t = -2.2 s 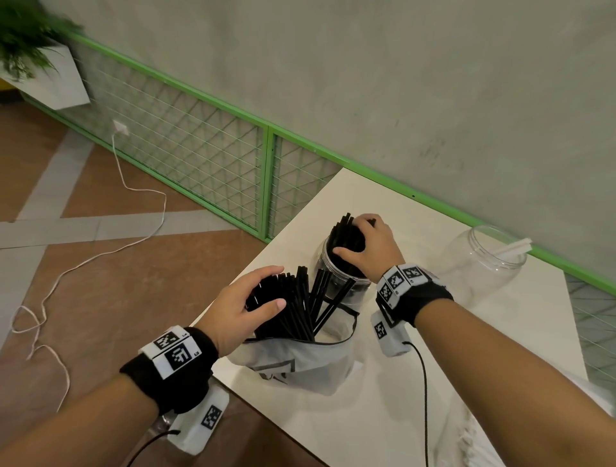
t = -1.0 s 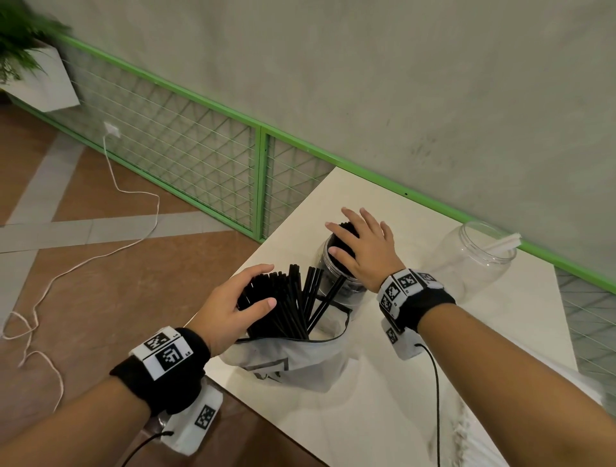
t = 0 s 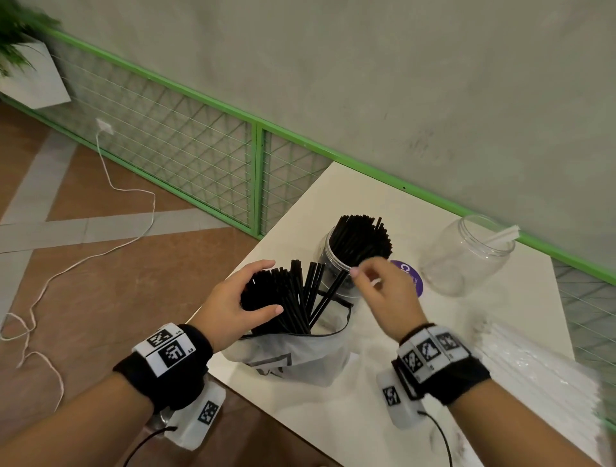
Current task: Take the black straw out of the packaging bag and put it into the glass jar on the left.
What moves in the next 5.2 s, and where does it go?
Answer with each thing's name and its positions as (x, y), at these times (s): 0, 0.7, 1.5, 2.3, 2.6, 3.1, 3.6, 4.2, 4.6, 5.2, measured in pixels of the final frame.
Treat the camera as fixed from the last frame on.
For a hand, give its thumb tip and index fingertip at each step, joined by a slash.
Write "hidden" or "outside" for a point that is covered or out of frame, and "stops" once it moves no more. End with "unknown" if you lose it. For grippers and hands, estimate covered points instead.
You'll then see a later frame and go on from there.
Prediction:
translucent bag with black rim: (296, 352) (279, 368) (294, 373) (310, 369) (313, 369) (317, 364) (315, 362) stops
bunch of black straws: hidden hidden (333, 318) (365, 292) (399, 264) (400, 200) (406, 203) (359, 238) hidden hidden
left hand: (279, 305)/(277, 262) (291, 332)/(280, 268) (281, 325)/(291, 287) (282, 320)/(292, 283) (284, 317)/(294, 281) (286, 316)/(296, 280) (285, 313)/(295, 276) stops
right hand: (353, 268)/(355, 275) (277, 327)/(289, 293) (315, 339)/(321, 323) (338, 302)/(334, 300) (370, 260)/(366, 255) (374, 198)/(373, 194) (379, 199)/(381, 195) (351, 214)/(375, 195) (328, 232)/(332, 212) (334, 246)/(341, 213)

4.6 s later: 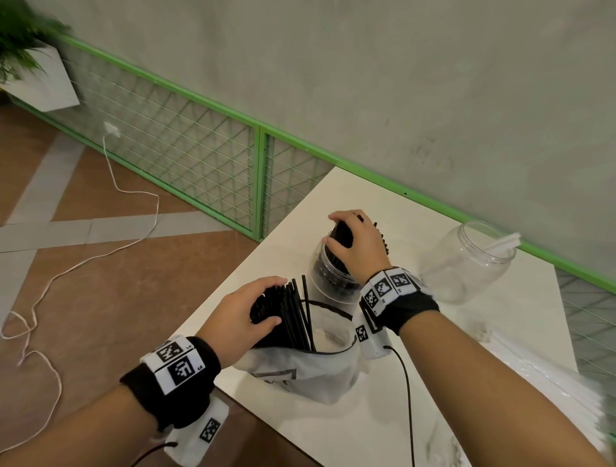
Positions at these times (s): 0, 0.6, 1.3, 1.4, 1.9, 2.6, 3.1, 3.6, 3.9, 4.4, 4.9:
translucent bag with black rim: (306, 366) (306, 365) (306, 363) (307, 362) (296, 367) (286, 374) (298, 374) (305, 372) (302, 370) stops
bunch of black straws: hidden hidden hidden hidden hidden (321, 313) (348, 319) (410, 218) (398, 208) (360, 248) hidden
left hand: (278, 317)/(287, 281) (278, 318)/(286, 280) (276, 315)/(286, 279) (277, 314)/(286, 278) (277, 316)/(286, 279) (270, 318)/(279, 296) (276, 318)/(287, 301) (278, 316)/(290, 300) (275, 314)/(286, 299) stops
right hand: (325, 236)/(329, 216) (330, 250)/(339, 218) (337, 231)/(340, 220) (334, 234)/(336, 222) (293, 326)/(308, 288) (300, 308)/(306, 305) (322, 323)/(324, 325) (382, 209)/(382, 210) (373, 201)/(376, 202) (361, 208)/(375, 200) (342, 235)/(336, 208)

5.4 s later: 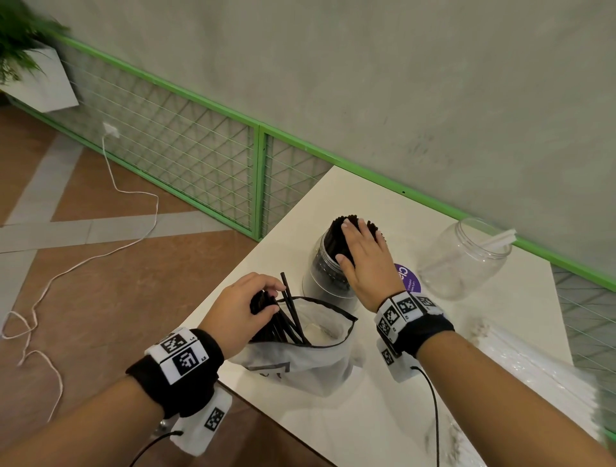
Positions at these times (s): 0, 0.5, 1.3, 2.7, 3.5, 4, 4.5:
translucent bag with black rim: (302, 357) (302, 358) (295, 364) (314, 308) (295, 328) (301, 334) (309, 329)
bunch of black straws: (277, 318) (276, 319) (275, 323) (303, 321) (340, 316) (350, 317) (341, 326)
left hand: (276, 307)/(287, 289) (275, 307)/(285, 291) (277, 306)/(283, 286) (266, 330)/(284, 310) (276, 331)/(267, 317) (260, 345)/(252, 346) (308, 357)/(300, 336)
right hand: (339, 254)/(342, 224) (327, 245)/(344, 206) (303, 342)/(308, 316) (281, 338)/(283, 321) (323, 310)/(326, 308) (331, 313)/(333, 312) (319, 330)/(321, 327)

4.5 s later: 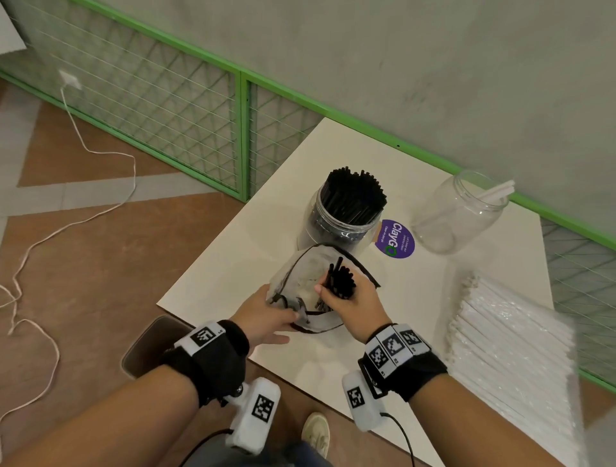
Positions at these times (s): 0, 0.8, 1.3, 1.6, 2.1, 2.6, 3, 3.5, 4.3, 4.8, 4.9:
translucent bag with black rim: (306, 286) (311, 271) (303, 286) (304, 298) (313, 299) (328, 297) (337, 312) stops
bunch of black straws: (339, 282) (326, 285) (350, 264) (354, 286) (369, 258) (413, 169) (410, 160) (404, 157) (382, 175) (360, 197) hidden
left hand: (306, 314)/(297, 293) (288, 293)/(302, 267) (263, 285)/(269, 263) (264, 289)/(273, 270) (285, 273)/(269, 253) (308, 276)/(296, 216) (311, 261)/(333, 207) (315, 258)/(332, 207) (319, 258)/(331, 207) (327, 260)/(327, 205) (338, 255)/(320, 203)
right hand: (317, 286)/(319, 284) (316, 299)/(316, 285) (327, 259)/(332, 252) (324, 295)/(327, 293) (339, 262)/(339, 262) (373, 167)/(374, 170) (378, 154)/(380, 155) (370, 158)/(371, 161) (341, 189)/(354, 170) (374, 155)/(357, 161) (378, 152)/(360, 151)

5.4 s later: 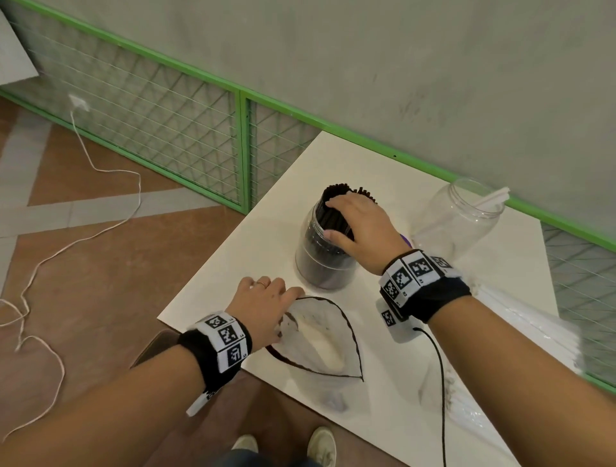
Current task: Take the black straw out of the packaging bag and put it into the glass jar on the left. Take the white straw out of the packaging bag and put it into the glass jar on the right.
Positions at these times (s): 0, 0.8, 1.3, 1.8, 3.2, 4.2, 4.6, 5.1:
translucent bag with black rim: (318, 347) (304, 321) (307, 321) (305, 331) (315, 320) stops
clear glass jar with a few white straws: (458, 219) (458, 219) (458, 219) (458, 219) hidden (465, 260) stops
clear bag of white straws: (520, 337) (520, 337) (520, 337) (520, 337) (520, 337) hidden hidden (543, 406)
left hand: (283, 331)/(303, 285) (274, 343)/(268, 304) (287, 335)/(274, 268) (292, 351)/(296, 304) unknown
right hand: (326, 230)/(328, 201) (324, 234)/(321, 185) (330, 238)/(334, 192) (355, 246)/(359, 214) unknown

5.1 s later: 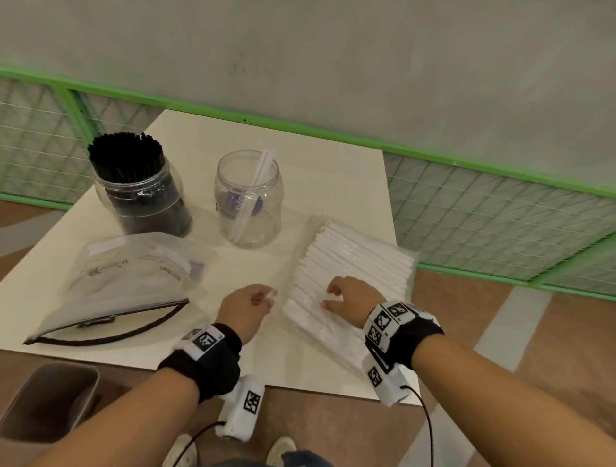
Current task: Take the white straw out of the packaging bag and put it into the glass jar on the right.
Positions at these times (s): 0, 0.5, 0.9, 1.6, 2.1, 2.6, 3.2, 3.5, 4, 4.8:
clear bag of white straws: (346, 289) (315, 297) (334, 266) (341, 193) (339, 203) (325, 216) (323, 219) (326, 218) (317, 213) (323, 233)
left hand: (271, 300)/(278, 298) (301, 198)/(297, 193) (329, 130)/(328, 107) (347, 18)/outside (353, 27)/(360, 2) (343, 42)/(349, 18) (247, 197)/(232, 165) (244, 141)/(248, 143) (226, 142)/(232, 150) (409, 185)/(379, 129)
right hand: (321, 301)/(329, 290) (297, 195)/(289, 196) (339, 139)/(334, 142) (421, 166)/(420, 172) (439, 213)/(436, 222) (421, 219)/(419, 217) (396, 174)/(397, 184) (411, 178)/(412, 191) (399, 185)/(393, 193) (379, 194)/(388, 195)

